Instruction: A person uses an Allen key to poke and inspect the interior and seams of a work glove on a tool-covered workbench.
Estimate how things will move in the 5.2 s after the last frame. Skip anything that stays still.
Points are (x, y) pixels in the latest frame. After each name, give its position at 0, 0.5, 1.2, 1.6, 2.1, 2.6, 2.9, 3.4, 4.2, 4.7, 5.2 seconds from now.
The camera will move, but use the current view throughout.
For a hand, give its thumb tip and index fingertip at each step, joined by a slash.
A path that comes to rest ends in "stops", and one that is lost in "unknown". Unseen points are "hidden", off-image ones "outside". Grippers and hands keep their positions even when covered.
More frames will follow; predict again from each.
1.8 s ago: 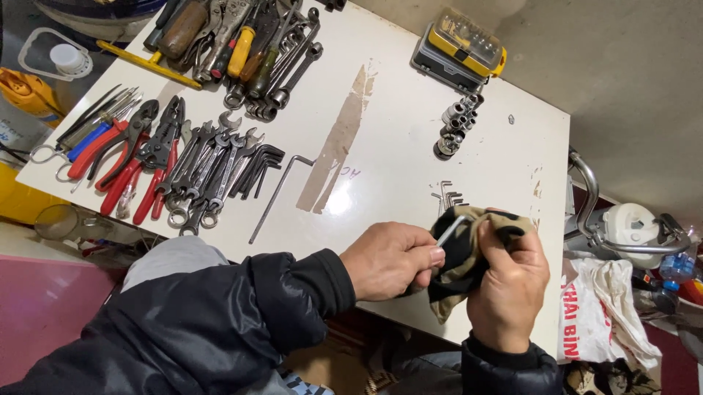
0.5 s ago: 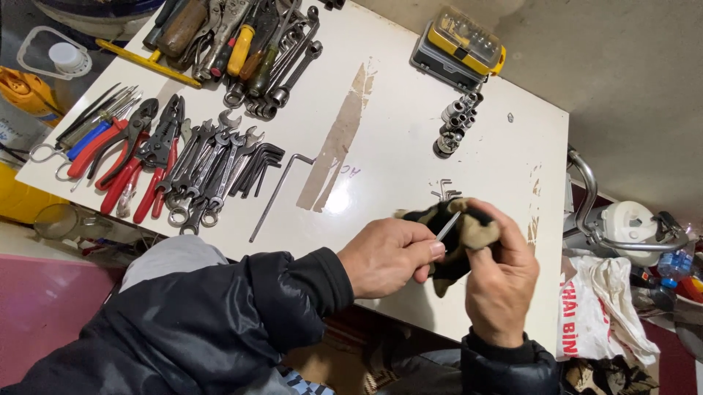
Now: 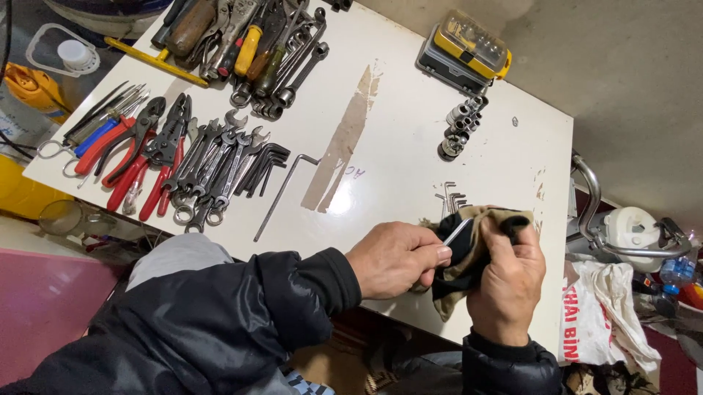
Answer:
black and tan striped cloth glove: (475, 248) (468, 255) (450, 231) (456, 228) (467, 247) (458, 249) (447, 254) (448, 254) (465, 244) (453, 234) (485, 249)
silver double-bent Allen key: (453, 235) (454, 241) (459, 222) (467, 240) (462, 223) (461, 223) (457, 238) (459, 243) (453, 204) (433, 181) (430, 180)
left hand: (447, 251)/(444, 274) (451, 258)/(442, 281) (449, 238)/(452, 264) (456, 251)/(448, 282) (452, 237)/(454, 255) (452, 233)/(450, 262) (453, 242)/(443, 272) (455, 248)/(447, 278) (443, 221)/(445, 245) (428, 200)/(433, 224) (422, 200)/(429, 225)
right hand: (489, 219)/(489, 216) (482, 228)/(485, 235) (489, 228)/(464, 218) (490, 225)/(495, 210) (479, 241)/(469, 227) (489, 238)/(462, 220) (469, 234)/(477, 231) (472, 235)/(483, 236) (509, 223)/(471, 199) (449, 260)/(443, 237) (546, 249)/(530, 233)

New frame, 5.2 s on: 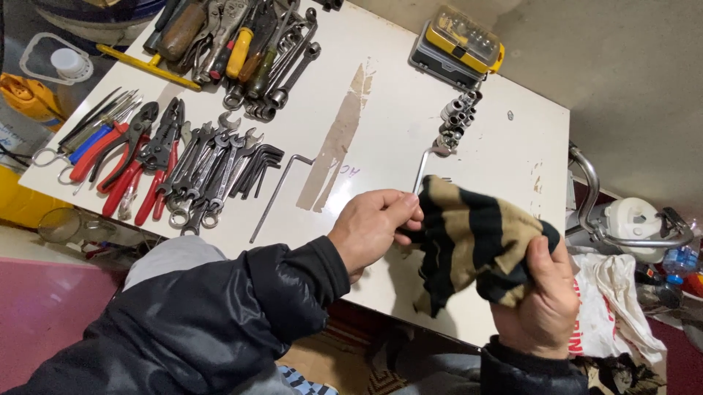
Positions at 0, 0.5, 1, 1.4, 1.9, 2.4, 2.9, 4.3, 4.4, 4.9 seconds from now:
black and tan striped cloth glove: (478, 244) (454, 210) (459, 238) (444, 256) (460, 249) (438, 223) (439, 235) (450, 248) (451, 246) (453, 257)
silver double-bent Allen key: (421, 176) (442, 226) (443, 231) (436, 234) (431, 220) (425, 231) hidden (433, 238) (436, 240) (433, 232)
left hand: (413, 196)/(421, 221) (437, 244)/(427, 268) (437, 254)/(430, 273) (436, 256)/(428, 275) (419, 242)/(416, 248) (416, 238)/(398, 252) (419, 249)/(426, 255) (431, 248)/(430, 257) (434, 253)/(432, 258) (422, 241)/(414, 261)
right hand: (537, 241)/(521, 225) (465, 214)/(470, 204) (468, 214)/(471, 215) (457, 221)/(458, 225) (501, 205)/(492, 204) (455, 211)/(444, 214) (437, 225)/(443, 202) (464, 229)/(458, 211) (465, 225)/(457, 208) (469, 222)/(463, 209)

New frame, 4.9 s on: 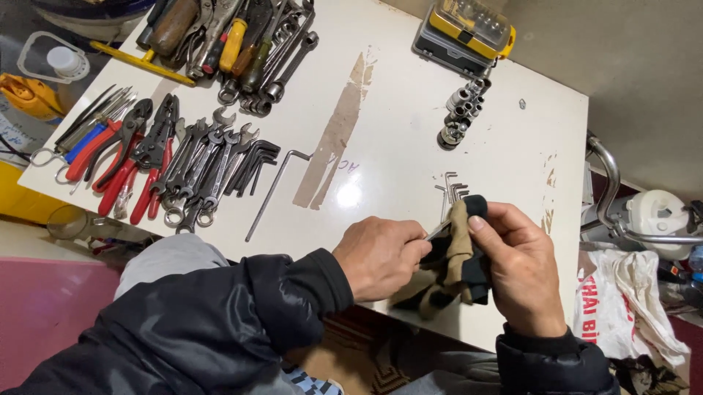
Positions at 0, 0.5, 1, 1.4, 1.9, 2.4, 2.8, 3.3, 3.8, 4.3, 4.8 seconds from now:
black and tan striped cloth glove: (456, 258) (434, 258) (458, 230) (454, 235) (448, 258) (453, 218) (449, 251) (452, 241) (447, 208) (449, 242) (447, 250)
silver double-bent Allen key: (434, 233) (433, 234) (433, 236) (432, 237) (431, 227) (430, 218) (435, 221) (430, 225) (417, 217) (405, 227) (275, 170)
left hand: (422, 242)/(414, 262) (425, 234)/(431, 250) (425, 236)/(430, 257) (426, 247)/(427, 269) (421, 244)/(413, 256) (417, 236)/(405, 246) (422, 238)/(405, 246) (421, 238)/(402, 252) (410, 233)/(409, 249) (399, 241)/(405, 248) (279, 181)/(267, 183)
right hand: (473, 221)/(467, 208) (449, 214)/(444, 203) (466, 205)/(483, 191) (458, 213)/(464, 214) (469, 198)/(465, 212) (457, 203)/(450, 196) (469, 206)/(465, 201) (462, 219)/(461, 212) (464, 213)/(453, 191) (475, 207)/(468, 200) (463, 221)/(459, 205)

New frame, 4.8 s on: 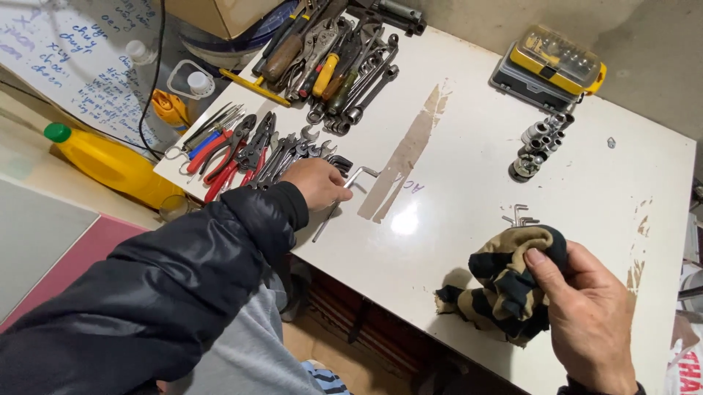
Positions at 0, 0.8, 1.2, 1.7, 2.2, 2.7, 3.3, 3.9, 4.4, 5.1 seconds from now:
black and tan striped cloth glove: (511, 280) (492, 279) (489, 280) (487, 282) (486, 284) (484, 284) (482, 287) (481, 287) (481, 288) (474, 290)
silver double-bent Allen key: (349, 183) (351, 179) (356, 182) (356, 184) (353, 180) (341, 197) (346, 187) (344, 187) (345, 182) (331, 189)
long silver Allen key: (334, 208) (334, 208) (334, 208) (334, 208) (334, 208) (334, 208) (328, 213) (319, 221) (316, 219) (313, 217)
left hand: (351, 193)/(340, 194) (350, 192)/(336, 189) (351, 196)/(341, 194) (354, 200)/(339, 197) (338, 194)/(341, 185) (342, 161)/(330, 163) (339, 197)/(328, 193) (328, 195)/(325, 196) (332, 186)/(326, 184) (330, 196)/(320, 192)
right hand: (532, 252)/(528, 236) (507, 254)/(499, 242) (504, 257)/(499, 242) (501, 261)/(495, 248) (499, 264)/(494, 249) (496, 264)/(490, 251) (492, 267)/(489, 257) (491, 268)/(486, 254) (491, 268)/(488, 258) (479, 271)/(477, 263)

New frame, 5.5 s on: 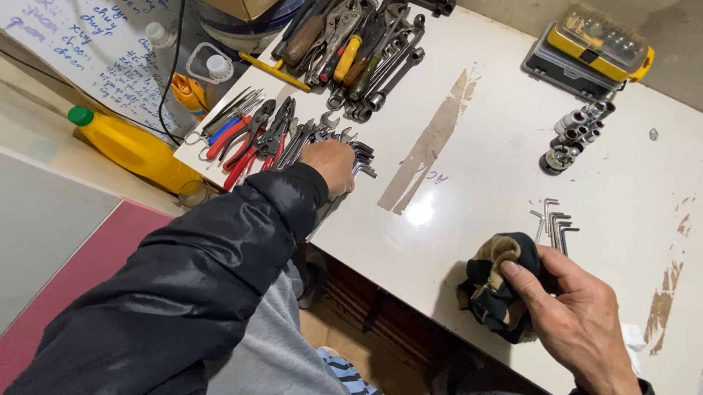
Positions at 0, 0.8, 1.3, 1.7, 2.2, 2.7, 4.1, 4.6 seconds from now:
long silver Allen key: (333, 205) (333, 205) (338, 200) (342, 197) (347, 192) stops
left hand: (345, 182)/(337, 180) (351, 177)/(342, 164) (351, 174)/(345, 166) (353, 169)/(347, 161) (356, 174)/(339, 171) (364, 175)/(344, 171) (456, 228)/(435, 209) (468, 239)/(445, 224)
right hand: (507, 265)/(503, 255) (508, 269)/(503, 255) (505, 269)/(501, 266) (506, 270)/(502, 257) (475, 288)/(486, 252) (484, 299)/(488, 265) (565, 274)/(566, 274) (552, 262)/(561, 262)

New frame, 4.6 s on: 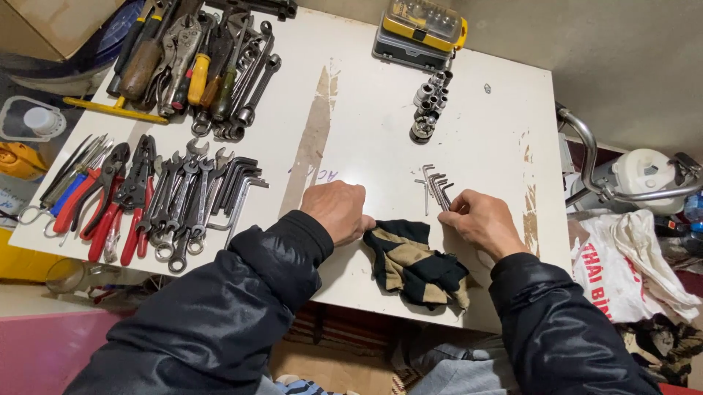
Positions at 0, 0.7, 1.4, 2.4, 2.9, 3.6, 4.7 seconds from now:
black and tan striped cloth glove: (415, 263) (415, 263) (415, 263) (423, 250) (407, 219) (414, 209) (445, 215)
small dark Allen key: (446, 197) (447, 197) (422, 167) (396, 178) hidden hidden (412, 170)
left hand: (369, 223)/(347, 216) (369, 224)/(348, 216) (406, 189)/(400, 185) (395, 187)/(396, 181) (385, 211)/(406, 210) (402, 200)/(412, 196) (410, 186)/(422, 181)
right hand: (443, 218)/(451, 215) (450, 212)/(453, 213) (432, 195)/(434, 202) (413, 244)/(417, 228) (407, 202)/(403, 185) (414, 196)/(420, 185) (459, 169)/(454, 170)

